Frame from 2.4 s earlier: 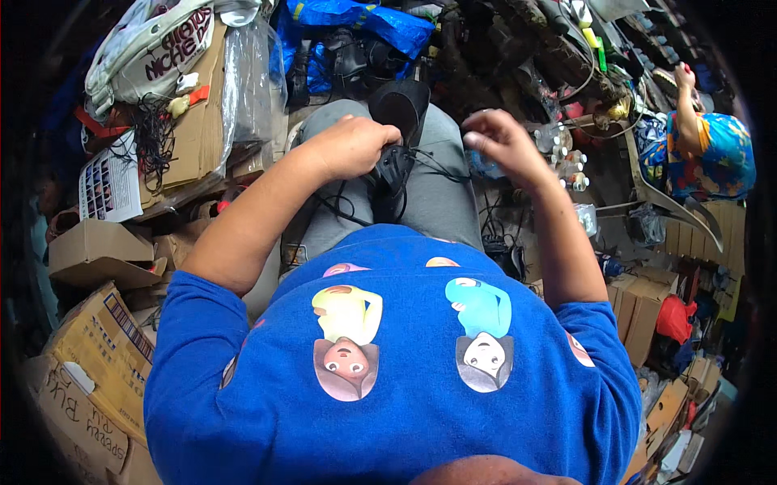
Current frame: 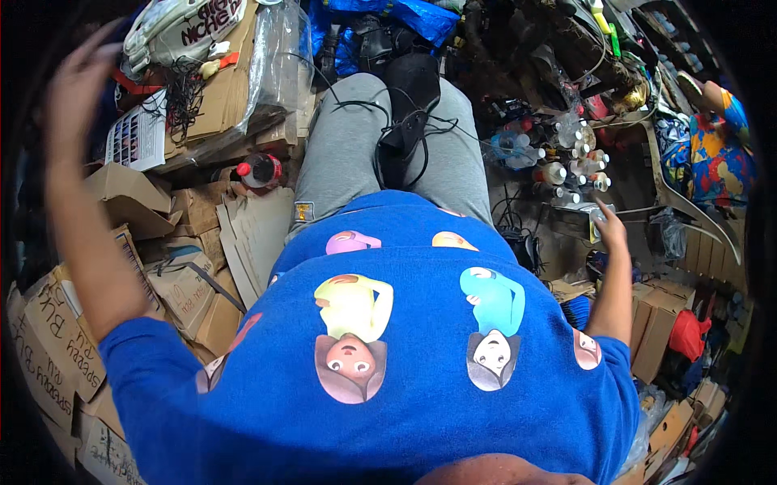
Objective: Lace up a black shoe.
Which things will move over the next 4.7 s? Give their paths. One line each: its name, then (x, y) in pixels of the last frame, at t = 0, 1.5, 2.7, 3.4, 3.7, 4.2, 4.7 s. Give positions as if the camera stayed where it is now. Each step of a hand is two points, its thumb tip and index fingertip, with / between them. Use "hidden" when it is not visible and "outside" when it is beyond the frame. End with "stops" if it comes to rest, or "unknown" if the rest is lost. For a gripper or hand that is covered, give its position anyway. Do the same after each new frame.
black shoelace: (386, 125) (382, 144) (360, 171) stops
needle with thin black thread: (439, 124) (468, 120) (500, 112) (428, 100) (417, 101) (411, 102) (405, 99)
left hand: (111, 41)/(114, 31) (345, 144)/(346, 152) (422, 112)/(427, 86) (417, 110)/(417, 110) (414, 108)/(416, 110) (413, 105)/(416, 109) (411, 106)/(423, 107)
right hand: (592, 219)/(598, 199) (475, 124)/(482, 137) (506, 129)/(503, 124) (446, 114)/(443, 108) (443, 122)/(437, 113) (430, 124)/(429, 117) (437, 126)/(430, 117)

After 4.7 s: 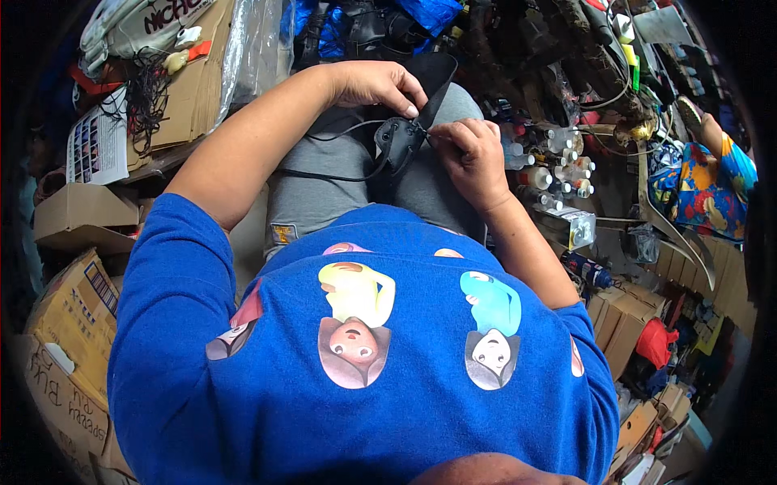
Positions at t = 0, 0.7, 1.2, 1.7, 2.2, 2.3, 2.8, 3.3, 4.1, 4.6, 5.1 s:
black shoelace: (346, 178) (346, 178) (346, 178) (346, 178) (346, 178) (346, 178) (346, 178) (368, 157) (351, 184) stops
needle with thin black thread: (422, 130) (417, 128) (418, 125) (417, 124) (414, 126) (414, 128) (418, 135) (421, 141) (492, 117) (525, 142) (459, 136)
left hand: (414, 119)/(425, 117) (403, 122)/(425, 119) (400, 115)/(408, 113) (413, 116)/(416, 118) (403, 120)/(419, 122) (396, 120)/(413, 121) (417, 95)/(425, 91) (367, 151)/(371, 121) (295, 110)/(272, 124) (288, 39)/(276, 67) (302, 120)/(298, 94)
right hand: (441, 144)/(434, 134) (439, 145)/(426, 135) (438, 134)/(427, 129) (431, 138)/(427, 132) (438, 144)/(430, 137) (437, 142)/(432, 137) (433, 122)/(430, 121) (436, 154)/(434, 147) (514, 107)/(505, 122) (543, 134)/(533, 168) (516, 138)/(521, 117)

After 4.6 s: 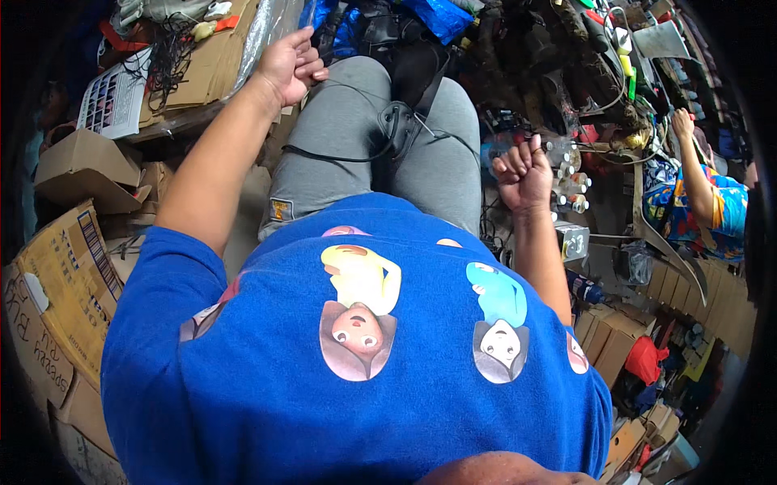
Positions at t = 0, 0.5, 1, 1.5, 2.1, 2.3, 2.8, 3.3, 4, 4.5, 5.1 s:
black shoe: (409, 104) (409, 104) (411, 119) (421, 105) (415, 100) (415, 100) (415, 100) (408, 110) (423, 128) stops
needle with thin black thread: (522, 141) (460, 133) (427, 125) (466, 147) (514, 115) (523, 117) (461, 134) (456, 131) (449, 127) (448, 146) (448, 145)
left hand: (310, 24)/(296, 47) (315, 92)/(314, 69) (420, 105)/(427, 82) (428, 88)/(436, 57) (338, 52)/(322, 73) (331, 18)/(320, 43) (329, 88)/(326, 59) (409, 178)/(402, 141) (436, 110)/(448, 98) (423, 119)/(436, 119) (423, 119)/(440, 122)
right hand: (540, 134)/(529, 165) (514, 136)/(520, 119) (430, 128)/(449, 127) (481, 150)/(477, 144) (530, 105)/(506, 103) (525, 109)/(519, 130) (530, 172)/(522, 172) (434, 108)/(455, 72) (468, 146)/(464, 132) (467, 149)/(460, 140) (464, 145)/(454, 134)

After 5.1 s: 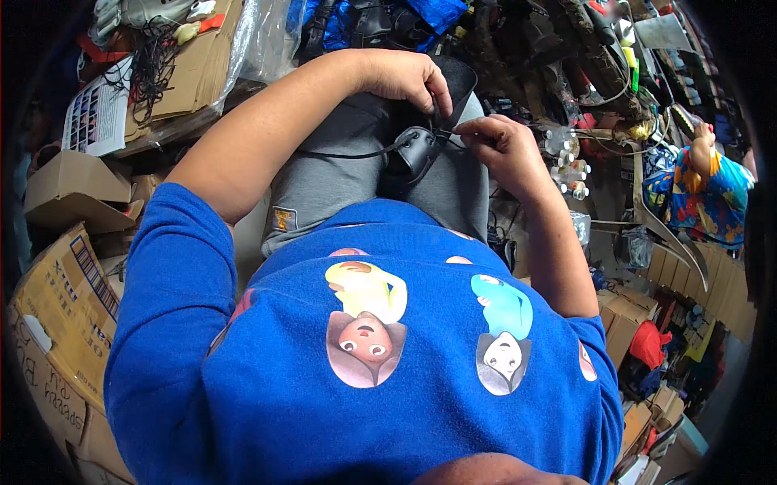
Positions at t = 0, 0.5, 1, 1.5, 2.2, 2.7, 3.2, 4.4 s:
black shoe: (429, 126) (428, 123) (426, 123) (426, 122) (429, 120) (429, 117) (430, 117) (426, 110)
black shoelace: (354, 156) (354, 156) (354, 156) (354, 156) (354, 156) (354, 156) (357, 157) (364, 90)
left hand: (427, 115)/(444, 117) (430, 115)/(446, 117) (428, 121)/(449, 117) (424, 122)/(447, 109) (419, 123)/(447, 110) (428, 107)/(447, 91) (428, 121)/(439, 120) (329, 88)/(338, 73)
right hand: (471, 143)/(461, 131) (470, 140)/(459, 130) (463, 143)/(455, 132) (461, 144)/(452, 130) (475, 147)/(447, 129) (473, 142)/(456, 131) (467, 147)/(450, 131) (457, 150)/(441, 135)

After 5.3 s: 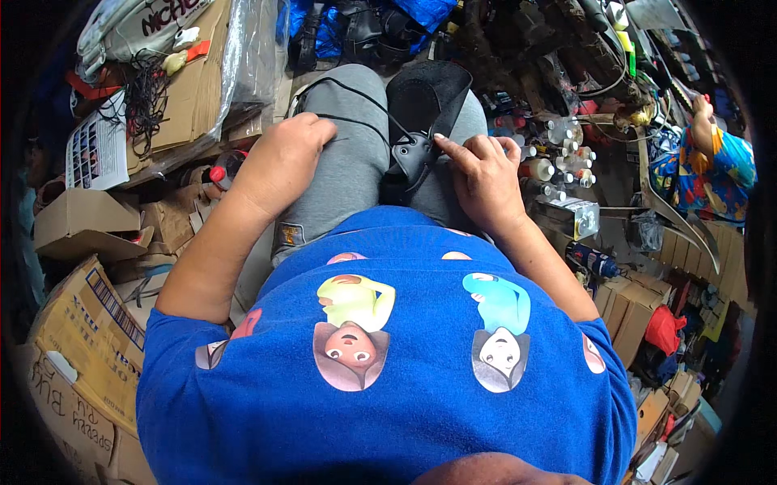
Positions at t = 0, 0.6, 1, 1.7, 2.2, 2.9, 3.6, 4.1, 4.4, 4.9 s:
black shoelace: (350, 103) (365, 103) (383, 143) (378, 160) (385, 136) (376, 185) stops
left hand: (317, 146)/(331, 135) (351, 139)/(356, 131) (345, 146)/(355, 139) (341, 114)/(338, 102) (341, 107)/(355, 100) (378, 153)/(382, 144) (386, 134)/(396, 127) (394, 130)/(408, 124) (391, 133)/(407, 129) (396, 135)/(410, 132)
right hand: (460, 165)/(441, 141) (454, 171)/(440, 142) (454, 169)/(439, 141) (454, 169)/(440, 142) (454, 168)/(438, 140) (458, 170)/(443, 144) (466, 168)/(443, 146) (474, 159)/(448, 142) stops

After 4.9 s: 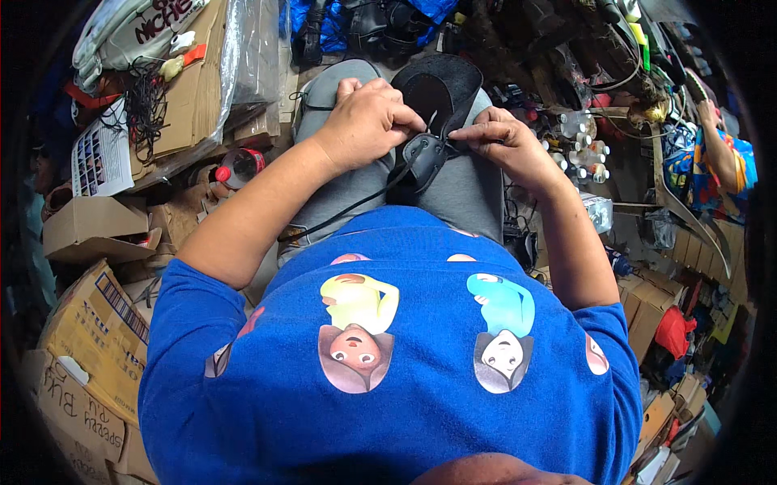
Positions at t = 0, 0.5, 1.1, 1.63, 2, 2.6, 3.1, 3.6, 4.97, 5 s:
needle with thin black thread: (448, 141) (449, 141) (449, 139) (447, 140) (446, 136) (441, 140) (449, 136) (450, 137) (474, 134) (475, 133)
left hand: (400, 133)/(415, 129) (399, 140)/(411, 134) (402, 128)/(423, 130) (404, 142)/(415, 137) (409, 135)/(418, 125) (408, 152)/(408, 142) (399, 133)/(413, 125) (405, 139)/(415, 127) (419, 132)/(419, 125) (419, 131)/(421, 125)
right hand: (481, 151)/(455, 138) (476, 157)/(455, 139) (470, 151)/(454, 135) (469, 157)/(452, 138) (461, 152)/(455, 130) (464, 156)/(453, 137) (463, 149)/(453, 129) (467, 149)/(455, 131) (470, 147)/(477, 141) (473, 149)/(479, 144)

